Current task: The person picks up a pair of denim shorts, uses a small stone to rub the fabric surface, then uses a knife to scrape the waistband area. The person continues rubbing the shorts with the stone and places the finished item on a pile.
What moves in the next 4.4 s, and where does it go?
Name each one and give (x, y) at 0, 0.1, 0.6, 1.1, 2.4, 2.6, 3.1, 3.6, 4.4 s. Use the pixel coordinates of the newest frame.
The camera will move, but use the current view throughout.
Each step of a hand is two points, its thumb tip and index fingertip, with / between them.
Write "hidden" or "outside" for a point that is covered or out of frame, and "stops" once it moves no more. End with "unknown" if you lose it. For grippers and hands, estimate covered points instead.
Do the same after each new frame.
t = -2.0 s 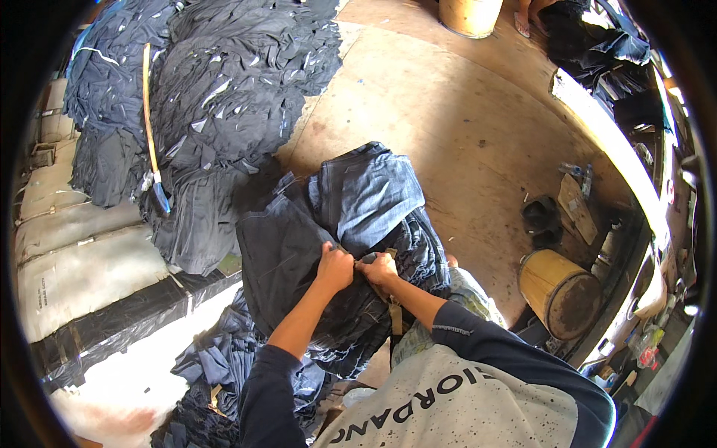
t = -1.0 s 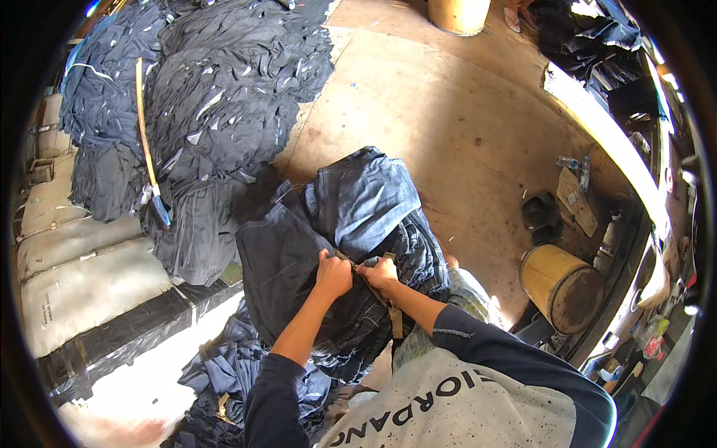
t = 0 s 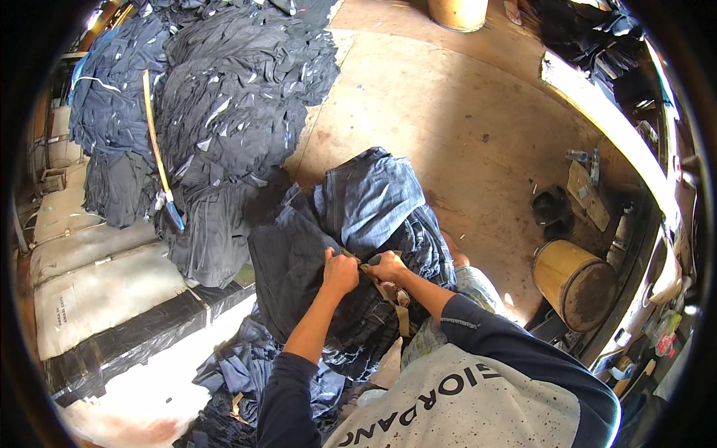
small grey rubbing stone: (374, 261) (376, 260) (387, 262) (423, 255) (426, 354) (437, 350) (439, 341) (447, 338) hidden
bundle of dark denim shorts: (352, 276) (352, 276) (352, 276) (352, 276) (352, 276) (352, 276) (352, 276) (352, 276) (345, 295)
small cutting blade: (361, 264) (365, 265) (347, 256) (308, 322) (601, 354) (611, 333) (616, 324) hidden hidden
left hand: (353, 267)/(349, 272) (355, 267)/(351, 271) (348, 262)/(348, 266) (312, 325)/(313, 323) (595, 359)/(597, 356) (607, 340)/(608, 336) (612, 329)/(614, 323) (583, 373)/(585, 369) (442, 312)/(430, 307)
right hand: (365, 271)/(374, 268) (366, 270)/(374, 269) (376, 278)/(383, 276) (409, 278)/(418, 272) (425, 367)/(429, 353) (439, 363)/(439, 349) (445, 354)/(439, 339) (458, 350)/(433, 329) (308, 273)/(313, 260)

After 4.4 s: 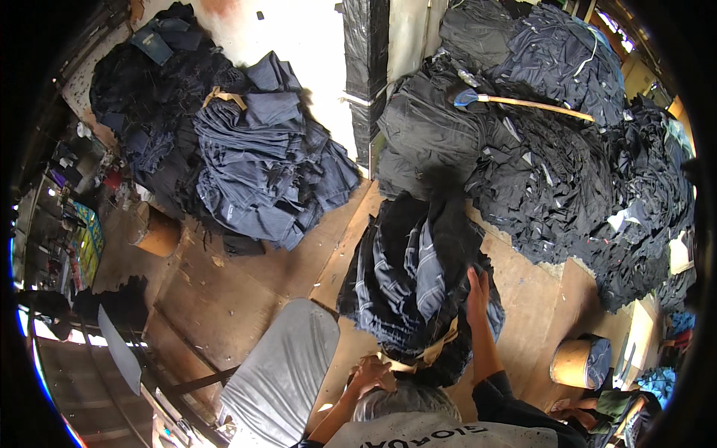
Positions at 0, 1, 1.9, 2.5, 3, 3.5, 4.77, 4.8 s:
dark blue denim shorts: (457, 252) (444, 229) (446, 211) (443, 232) (432, 220) (376, 221) (456, 188) (450, 193)
small grey rubbing stone: hidden hidden (430, 216) (455, 269) (441, 249) (400, 194) (512, 203) (489, 207)
bundle of dark denim shorts: (417, 286) (405, 277) (400, 251) stops
tan fabric tie strap: (426, 356) (420, 357) (411, 323) (415, 311) (415, 311) hidden hidden hidden
left hand: (388, 372)/(384, 358) (423, 354)/(404, 340) (425, 330)/(399, 318) (445, 271)/(445, 284) (402, 240)/(410, 246) (270, 165)/(291, 151) (420, 129)/(441, 135) (395, 141)/(416, 143)
right hand: (473, 270)/(472, 270) (449, 245)/(469, 243) (421, 211)/(437, 213) (443, 289)/(455, 261) (425, 269)/(426, 247) (390, 249)/(382, 187) (496, 227)/(511, 192) (474, 235)/(488, 198)

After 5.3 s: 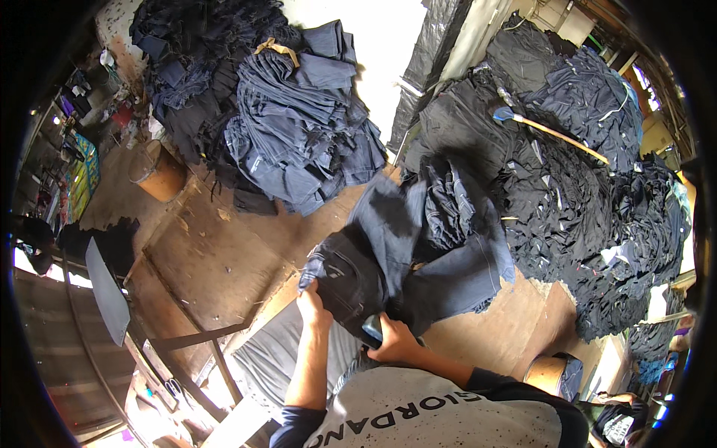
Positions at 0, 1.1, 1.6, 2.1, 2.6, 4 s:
dark blue denim shorts: (392, 263) (299, 343) (297, 356) (300, 367) (299, 360) (299, 352)
small grey rubbing stone: (373, 328) (299, 385) (291, 300) (276, 294) (281, 289) (305, 302)
left hand: (312, 279)/(316, 272) (256, 347)/(245, 338) (263, 360)/(258, 353) (263, 376)/(261, 371) (260, 366)/(260, 362) (300, 414)/(296, 399)
right hand: (368, 348)/(379, 316) (302, 404)/(294, 387) (287, 306)/(289, 292) (268, 304)/(282, 281) (271, 300)/(284, 277) (302, 312)/(295, 293)

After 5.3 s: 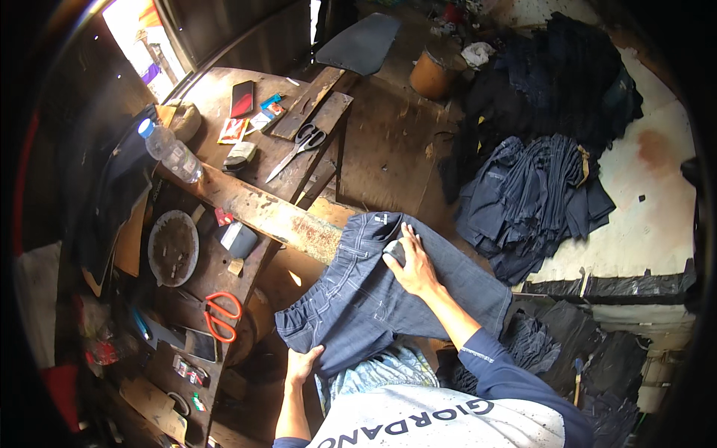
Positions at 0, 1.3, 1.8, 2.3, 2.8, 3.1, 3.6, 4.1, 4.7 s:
small grey rubbing stone: (395, 252) (392, 278) (397, 276) (499, 267) (496, 266) (498, 263) (496, 261) (439, 246) (439, 223)
left hand: (322, 348)/(313, 332) (311, 336)/(305, 331) (323, 339)/(306, 330) (323, 306)/(296, 289) (400, 298)/(393, 266) (402, 296)/(396, 264) (405, 294)/(397, 263) (319, 306)/(286, 305) (311, 318)/(286, 317)
right hand: (385, 257)/(398, 232) (385, 286)/(395, 265) (388, 285)/(399, 264) (492, 260)/(501, 262) (491, 261)/(498, 264) (493, 260)/(500, 261) (491, 256)/(499, 259) (434, 251)/(444, 234) (431, 225)/(442, 216)

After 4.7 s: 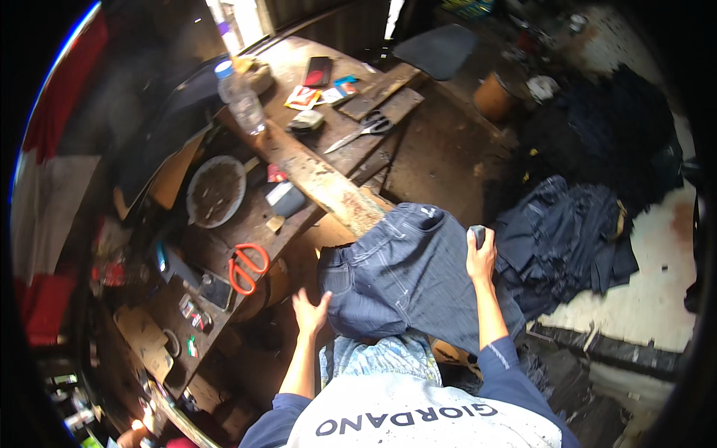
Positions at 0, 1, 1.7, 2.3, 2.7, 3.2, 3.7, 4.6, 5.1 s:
dark blue denim shorts: (409, 280) (426, 278) (428, 280) (432, 279) (432, 280) (428, 284) (445, 284) (502, 348) (490, 334)
small grey rubbing stone: (477, 235) (505, 274) (505, 276) (506, 279) (506, 280) (514, 287) (531, 307) (565, 362) (506, 312)
left hand: (330, 295)/(305, 288) (451, 224)/(430, 205) (448, 211)/(448, 212) (457, 213)/(446, 204) (429, 226)/(420, 225) (481, 258)/(463, 237) (468, 260)/(455, 223) (483, 359)/(466, 325) (458, 332)/(451, 301)
right hand: (469, 234)/(481, 230) (501, 270)/(510, 271) (500, 272)/(510, 272) (501, 276)/(511, 275) (502, 277)/(510, 276) (508, 284)/(515, 285) (527, 306)/(531, 306) (561, 356)/(566, 359) (504, 314)/(511, 306)

